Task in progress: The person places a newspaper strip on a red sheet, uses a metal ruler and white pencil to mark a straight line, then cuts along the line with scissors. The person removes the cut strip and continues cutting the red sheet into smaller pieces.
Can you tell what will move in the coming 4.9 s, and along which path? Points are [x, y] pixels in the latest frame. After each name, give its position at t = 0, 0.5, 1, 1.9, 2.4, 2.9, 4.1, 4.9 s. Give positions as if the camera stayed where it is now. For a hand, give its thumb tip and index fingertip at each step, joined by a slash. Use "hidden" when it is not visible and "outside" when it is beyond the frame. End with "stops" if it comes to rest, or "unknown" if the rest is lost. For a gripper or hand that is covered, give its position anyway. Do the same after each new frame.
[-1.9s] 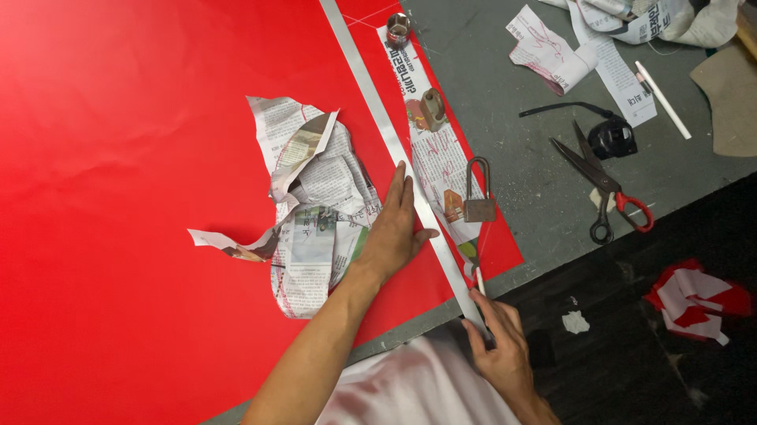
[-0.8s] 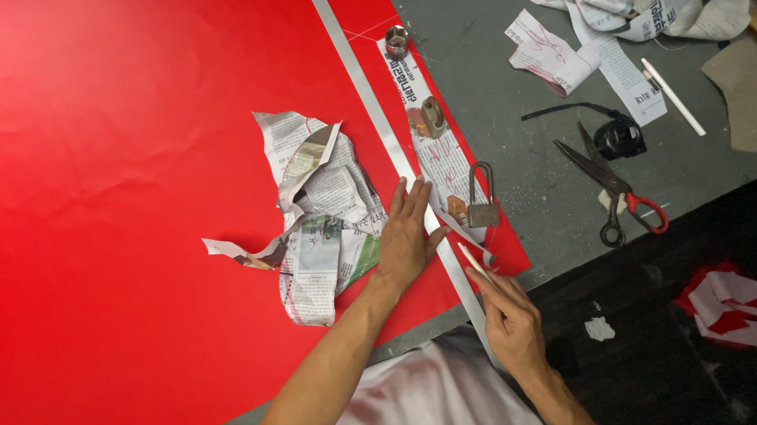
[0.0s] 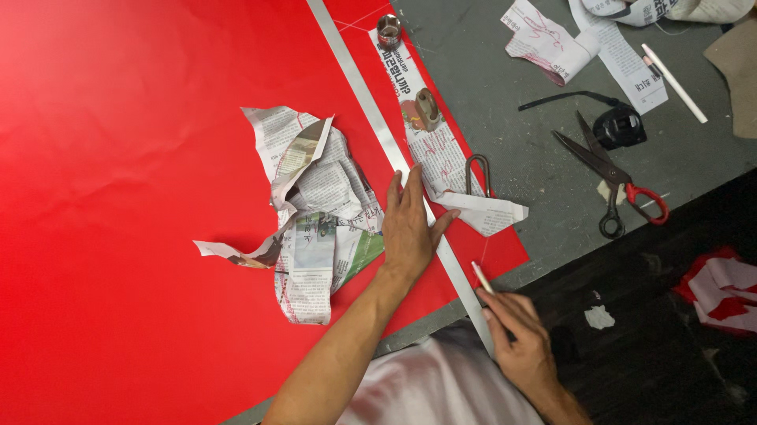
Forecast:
short white marking pencil: [483, 279] [471, 265] [462, 231] [468, 240] [463, 249] [466, 247] hidden [533, 317]
left hand: [458, 216]/[415, 167] [455, 213]/[406, 173] [437, 215]/[410, 187] [456, 267]/[405, 182] [458, 264]/[405, 182] [457, 265]/[405, 182] [445, 263]/[424, 180] [451, 267]/[413, 185]
right hand: [486, 312]/[482, 288] [483, 288]/[476, 262] [474, 249]/[462, 224] [489, 261]/[474, 241] [480, 263]/[474, 233] [480, 260]/[471, 234] [442, 220]/[434, 197] [536, 344]/[523, 326]

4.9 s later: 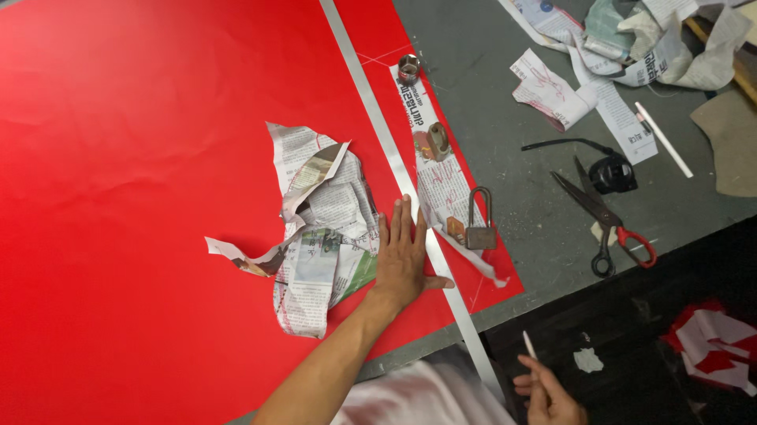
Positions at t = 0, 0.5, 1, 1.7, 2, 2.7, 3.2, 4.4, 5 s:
long metal ruler: [399, 169] [392, 163] [528, 68] [486, 92] [505, 152] stops
short white marking pencil: [531, 351] [500, 377] [621, 228] [571, 155] [580, 154] [554, 171] stops
scissors with red and black handles: [606, 217] [606, 217] [606, 217] [606, 217] [611, 213] [622, 203] [623, 230] [495, 379] [493, 376]
left hand: [451, 290]/[418, 209] [444, 295]/[424, 240] outside [468, 365]/[446, 291] [429, 316]/[417, 287] [439, 290]/[435, 273] [432, 252]/[429, 225] [457, 244]/[450, 215] [454, 241]/[449, 214]
right hand: [533, 378]/[520, 359] [512, 365]/[513, 363] [587, 253]/[607, 239] [538, 208]/[547, 174] [572, 196]/[572, 166] [625, 257]/[631, 217] [630, 302]/[635, 261] outside/[505, 418] outside/[504, 421]

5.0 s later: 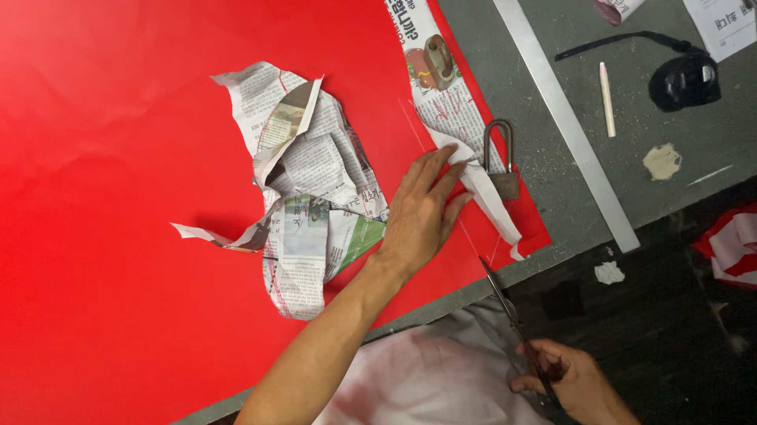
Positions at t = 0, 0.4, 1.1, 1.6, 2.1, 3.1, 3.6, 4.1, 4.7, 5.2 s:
scissors with red and black handles: [512, 316] [508, 308] [501, 289] [492, 274] [489, 268] [473, 239] [465, 223] [459, 207] [448, 193] [439, 179]
large red sheet: [187, 157] [187, 157] [187, 157] [187, 157] [187, 157] [165, 160] [166, 161] [169, 162] [167, 160] [158, 156]
left hand: [468, 198]/[461, 163] [433, 207]/[462, 165] [432, 206]/[461, 164] [431, 205]/[459, 163] [425, 202]/[452, 158] [413, 200]/[443, 150] [406, 203]/[434, 148] [410, 223]/[400, 185] [411, 224]/[402, 192] [449, 274]/[416, 205]
right hand: [514, 382]/[522, 356] [504, 372]/[511, 348] [498, 356]/[503, 329] [489, 336]/[496, 314] [482, 324]/[491, 306] [467, 289]/[478, 280] [461, 275]/[473, 262] [453, 264]/[464, 251] [443, 250]/[455, 234] [432, 237]/[444, 219]

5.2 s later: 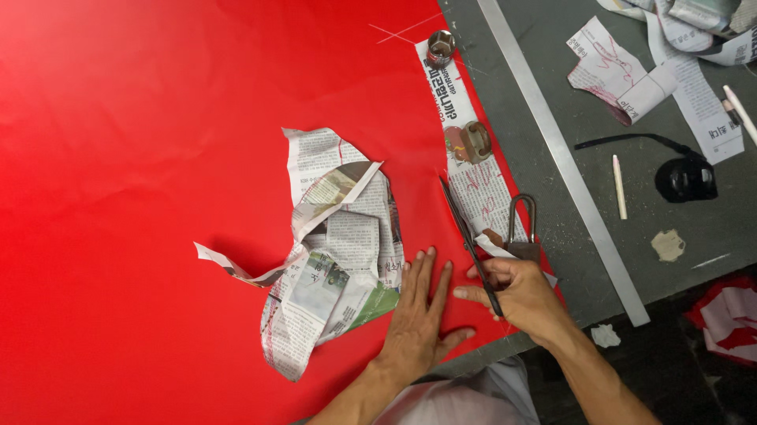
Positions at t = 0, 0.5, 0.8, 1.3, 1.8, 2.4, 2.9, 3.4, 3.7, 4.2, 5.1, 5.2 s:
scissors with red and black handles: [468, 242] [477, 248] [440, 271] [419, 242] [421, 240] [421, 240] [421, 239] [424, 230] [430, 226] [438, 211] [441, 184] [440, 172]
large red sheet: [213, 195] [194, 185] [171, 168] [173, 155] [176, 153] [178, 152] [177, 152] [172, 152] [172, 153] [174, 151] [168, 148] [167, 148]
left hand: [472, 334]/[446, 264] [427, 307]/[426, 269] [366, 278]/[351, 253] stops
right hand: [458, 295]/[468, 278] [468, 308]/[478, 295] [426, 323]/[434, 315] [394, 289]/[402, 279] [395, 284]/[403, 277] [394, 283]/[404, 274] [393, 281]/[402, 274] [400, 275]/[410, 268] [408, 271]/[418, 265] [420, 256]/[429, 248] [426, 233]/[435, 226] [424, 223]/[435, 218]

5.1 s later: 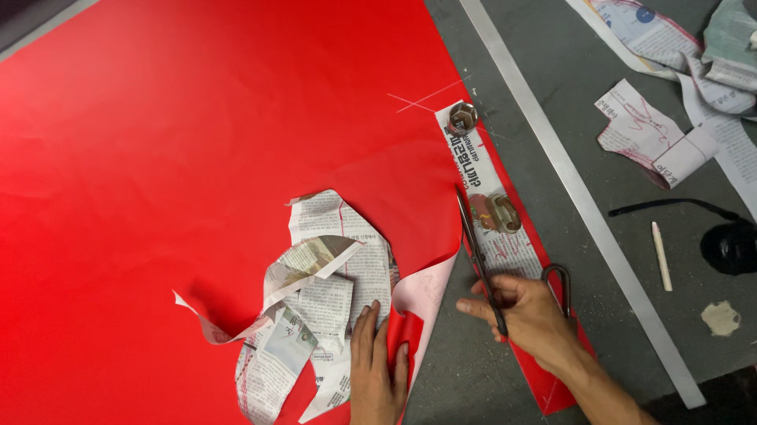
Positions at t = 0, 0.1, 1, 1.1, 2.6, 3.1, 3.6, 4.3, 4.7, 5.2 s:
scissors with red and black handles: [478, 256] [477, 245] [463, 211] [463, 210] [445, 169] [451, 177] [640, 347] [606, 366] [663, 296] [698, 129]
large red sheet: [225, 228] [224, 228] [219, 225] [218, 226] [207, 226] [228, 239] [263, 250] stops
rusty long-shackle padlock: [558, 290] [558, 290] [558, 290] [558, 290] [558, 290] [558, 290] [558, 290] [558, 290] [592, 323] [620, 292]
left hand: [402, 347]/[385, 318] [403, 347]/[385, 319] [400, 346]/[383, 318] [401, 346]/[383, 317] [400, 346]/[382, 320] [404, 348]/[386, 319] [528, 376]/[531, 345] [543, 408]/[551, 389] [588, 361]/[573, 324] [598, 308]/[582, 269]
right hand: [464, 308]/[473, 299] [461, 298]/[473, 290] [457, 267]/[467, 256] [455, 263]/[465, 252] [437, 217]/[444, 205] [441, 223]/[453, 220] [608, 398]/[612, 372] [583, 418]/[595, 398] [640, 342]/[659, 327] [710, 192]/[730, 126]

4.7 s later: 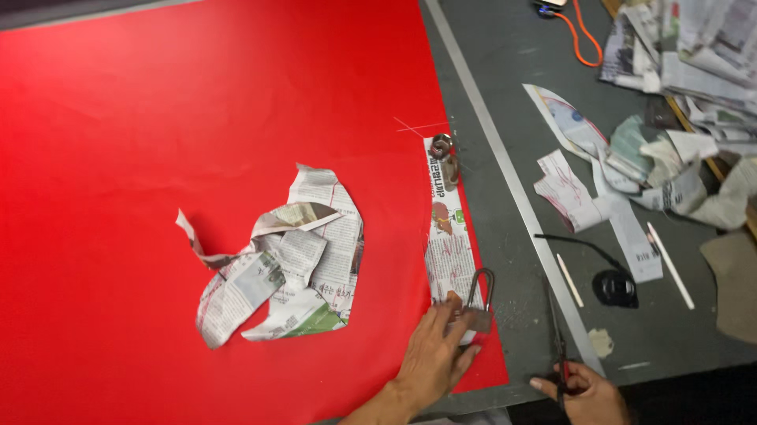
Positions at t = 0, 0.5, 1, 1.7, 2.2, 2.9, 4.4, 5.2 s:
scissors with red and black handles: [559, 342] [592, 205] [606, 193] [606, 193] [606, 193] [606, 193] [606, 193] [598, 179]
long narrow newspaper strip: [448, 244] [448, 244] [448, 244] [448, 244] [461, 244] [480, 251] hidden hidden
rusty long-shackle padlock: [479, 307] [509, 304] [542, 274] stops
shiny metal hex nut: [440, 146] [440, 146] [440, 146] [519, 106] [543, 56] stops
small brass padlock: [450, 172] [450, 172] [450, 172] [530, 118] [543, 83] stops
left hand: [474, 349]/[468, 314] [503, 335]/[495, 295] [498, 298]/[477, 269] [462, 293]/[434, 261] [458, 313]/[431, 281] [470, 316]/[452, 297] [491, 324]/[483, 294] [472, 354]/[484, 325]
right hand: [536, 383]/[556, 374] [598, 255]/[616, 210] [514, 218]/[525, 162] [509, 136]/[509, 101] [540, 143]/[557, 101] [514, 272]/[509, 228] [655, 222]/[648, 218] [615, 221]/[616, 184]

